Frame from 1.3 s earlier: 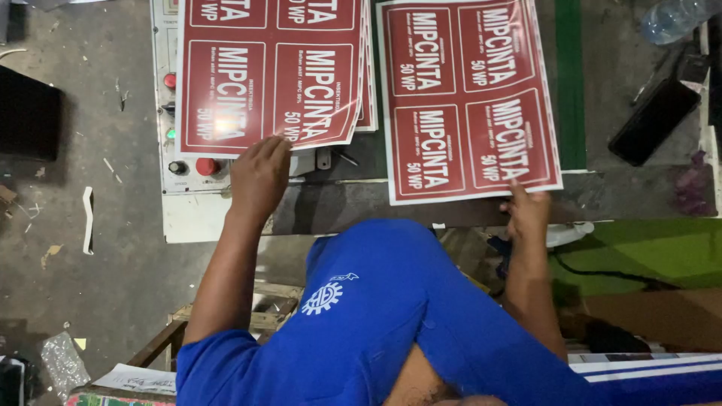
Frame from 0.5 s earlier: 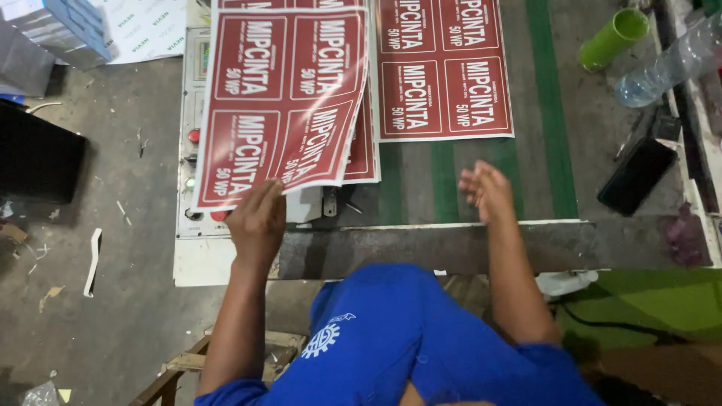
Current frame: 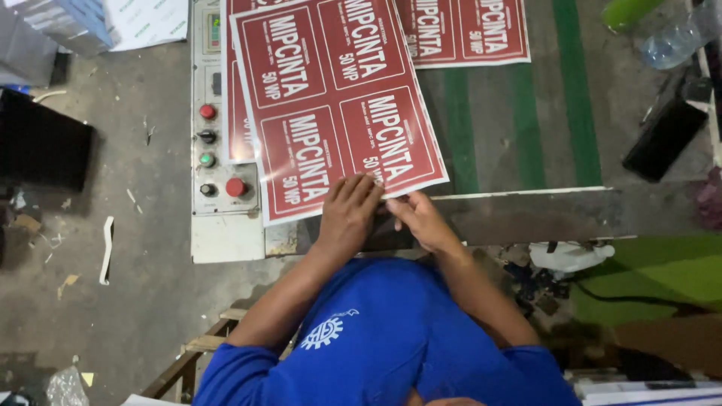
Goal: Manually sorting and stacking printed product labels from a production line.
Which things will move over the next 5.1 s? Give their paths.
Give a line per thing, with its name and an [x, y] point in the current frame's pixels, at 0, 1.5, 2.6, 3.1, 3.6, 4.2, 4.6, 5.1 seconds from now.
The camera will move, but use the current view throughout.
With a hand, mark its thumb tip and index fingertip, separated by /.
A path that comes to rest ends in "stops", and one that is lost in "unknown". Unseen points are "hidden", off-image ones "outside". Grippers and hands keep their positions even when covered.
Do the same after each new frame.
red MIPCINTA label sheet: [335, 98] [453, 28] [499, 4] hidden hidden hidden hidden hidden
red MIPCINTA label sheet: [237, 113] [294, 61] [403, 83] [464, 106] [454, 41] [464, 12] [464, 12] hidden
red MIPCINTA label sheet: hidden hidden [269, 75] [289, 67] [290, 68] [323, 72] [366, 85] [475, 101]
red MIPCINTA label sheet: hidden hidden hidden hidden hidden [222, 86] [222, 86] [285, 57]
left hand: [378, 205]/[379, 182] [312, 167]/[310, 168] [347, 179]/[357, 162] [303, 164]/[306, 156] [310, 180]/[309, 167] [349, 180]/[357, 157] [386, 192]/[385, 172] [319, 166]/[311, 148]
right hand: [392, 202]/[386, 190] [490, 99]/[488, 95] [481, 179]/[484, 167] [522, 190]/[523, 184] [496, 109]/[495, 107] [415, 181]/[410, 174] [450, 172]/[443, 169] [528, 189]/[524, 185]

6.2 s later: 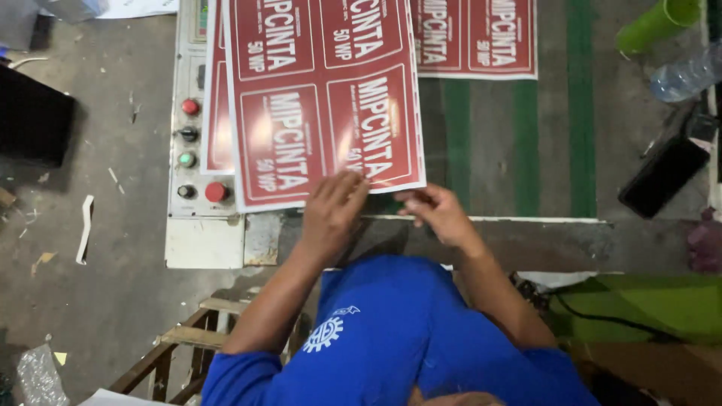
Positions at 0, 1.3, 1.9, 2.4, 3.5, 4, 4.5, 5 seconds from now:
red MIPCINTA label sheet: [324, 81] [472, 74] [485, 18] [485, 18] hidden hidden hidden hidden
red MIPCINTA label sheet: [218, 96] [305, 79] [314, 74] [390, 108] [471, 40] [495, 24] hidden hidden
red MIPCINTA label sheet: hidden hidden [202, 130] [202, 130] [305, 89] [343, 86] [470, 105] [477, 111]
red MIPCINTA label sheet: hidden hidden hidden hidden hidden [228, 96] [228, 96] [307, 78]
left hand: [357, 195]/[366, 176] [317, 182]/[317, 172] [361, 190]/[361, 170] [353, 192]/[357, 172] [304, 166]/[302, 161] [388, 197]/[392, 176] [334, 185]/[327, 156] [316, 171]/[315, 162]
right hand: [416, 196]/[409, 183] [513, 138]/[512, 136] [432, 181]/[430, 173] [473, 188]/[473, 189] [506, 113]/[501, 110] [415, 200]/[409, 184] [525, 195]/[528, 186] [514, 188]/[517, 180]

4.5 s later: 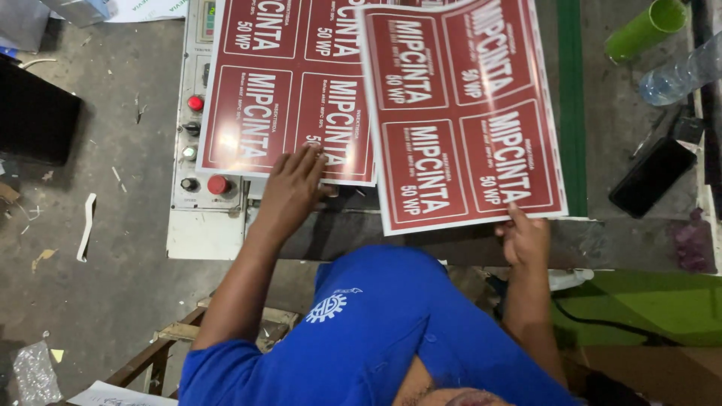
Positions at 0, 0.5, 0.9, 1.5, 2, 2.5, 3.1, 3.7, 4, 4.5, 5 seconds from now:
red MIPCINTA label sheet: [458, 113] [465, 120] [462, 69] [489, 56] hidden hidden hidden hidden hidden hidden hidden
red MIPCINTA label sheet: [293, 70] [304, 79] [303, 74] [359, 95] [483, 120] [479, 112] [486, 47] [486, 47] hidden hidden hidden
red MIPCINTA label sheet: hidden hidden hidden [249, 106] [249, 106] [315, 82] [308, 65] [374, 115] [474, 109] [481, 115] [484, 50]
red MIPCINTA label sheet: hidden hidden hidden hidden hidden hidden [378, 123] [378, 123] [378, 123] [319, 65] [316, 74]
left hand: [327, 185]/[321, 156] [310, 170]/[310, 161] [303, 164]/[301, 155] [401, 205]/[407, 182] [338, 192]/[336, 166] [330, 183]/[328, 163] [309, 161]/[316, 145] [371, 196]/[371, 172] [328, 186]/[319, 152] [310, 164]/[313, 156] [280, 157]/[281, 145]
right hand: [511, 203]/[514, 194] [501, 197]/[503, 190] [496, 132]/[490, 131] [426, 192]/[418, 182] [534, 216]/[532, 209] [512, 189]/[510, 183] [475, 189]/[470, 180] [457, 181]/[452, 176] [532, 200]/[531, 194] [515, 204]/[513, 198] [502, 155]/[495, 154]

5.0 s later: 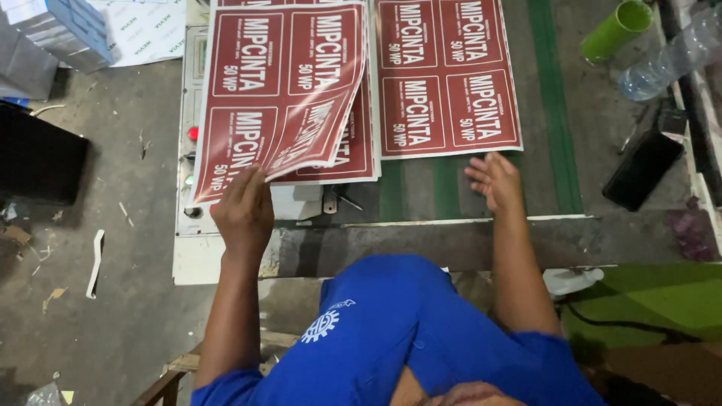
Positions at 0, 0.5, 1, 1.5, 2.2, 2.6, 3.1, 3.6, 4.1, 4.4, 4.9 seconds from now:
red MIPCINTA label sheet: [282, 101] [319, 114] [437, 122] [462, 127] [453, 54] [453, 54] hidden hidden hidden hidden hidden
red MIPCINTA label sheet: [357, 147] [357, 147] [357, 147] [301, 82] [302, 95] [346, 122] [464, 125] [447, 127] [441, 59] stops
red MIPCINTA label sheet: hidden hidden hidden hidden hidden [230, 105] [230, 105] [288, 94] [284, 87] [290, 82] [337, 114]
left hand: [262, 179]/[262, 168] [363, 205]/[367, 184] [340, 182]/[333, 162] [303, 166]/[302, 156] [310, 190]/[307, 184] [393, 219]/[389, 205] [314, 181]/[307, 158] [310, 182]/[306, 175] [295, 170]/[294, 167] [313, 178]/[314, 166] [386, 220]/[383, 199]
right hand: [489, 155]/[483, 155] [385, 208]/[377, 191] [495, 210]/[495, 206] [501, 202]/[505, 192] [460, 171]/[454, 165] [412, 196]/[413, 180] [516, 211]/[517, 207] [493, 194]/[492, 187] [481, 157]/[474, 156] [441, 200]/[434, 192] [408, 201]/[404, 193]

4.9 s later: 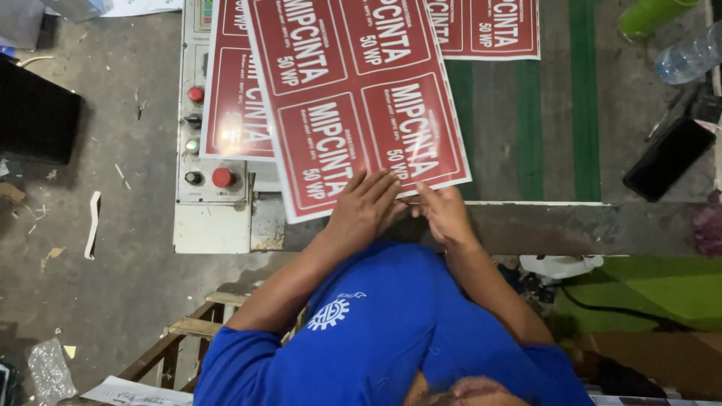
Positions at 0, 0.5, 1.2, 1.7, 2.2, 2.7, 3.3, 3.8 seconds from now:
red MIPCINTA label sheet: [355, 86] [459, 88] [474, 84] [485, 11] [485, 11] hidden hidden hidden
red MIPCINTA label sheet: [235, 85] [235, 85] [307, 69] [301, 58] [352, 79] [464, 107] [476, 54] [476, 14]
red MIPCINTA label sheet: hidden hidden hidden hidden [238, 83] [238, 83] [307, 60] [292, 46]
left hand: [396, 203]/[396, 181] [335, 174]/[327, 147] [327, 172]/[327, 160] [305, 161]/[309, 153] [393, 197]/[398, 173] [335, 171]/[330, 138] [326, 171]/[324, 158] [294, 139]/[299, 124]
right hand: [420, 184]/[416, 176] [516, 189]/[514, 186] [512, 160]/[512, 153] [503, 104]/[497, 103] [421, 184]/[411, 173] [527, 195]/[532, 184] [520, 126]/[522, 121] [491, 156]/[487, 148]

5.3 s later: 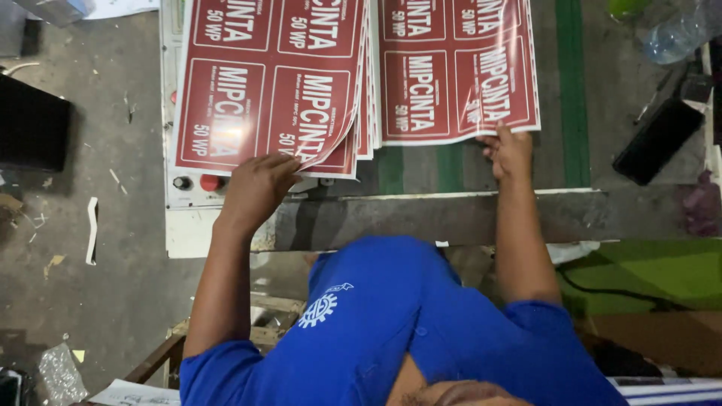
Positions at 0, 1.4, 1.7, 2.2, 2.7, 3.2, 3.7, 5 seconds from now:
red MIPCINTA label sheet: [273, 62] [432, 75] [472, 88] [448, 29] [448, 0] [448, 0] hidden hidden
red MIPCINTA label sheet: hidden [265, 56] [263, 51] [269, 64] [261, 63] [343, 85] [474, 92] outside
red MIPCINTA label sheet: hidden hidden hidden hidden [346, 118] [346, 118] [346, 118] [335, 71]
left hand: [297, 181]/[296, 168] [339, 195]/[323, 158] [297, 182]/[299, 164] [294, 174]/[293, 162] [271, 158]/[270, 146] [400, 197]/[397, 173] [300, 159]/[304, 137] [388, 189]/[389, 170]
right hand: [499, 122]/[497, 116] [510, 172]/[506, 170] [528, 183]/[529, 175] [496, 104]/[493, 103] [547, 118]/[541, 140] [423, 167]/[420, 153] [532, 177]/[531, 172] [413, 179]/[406, 168]

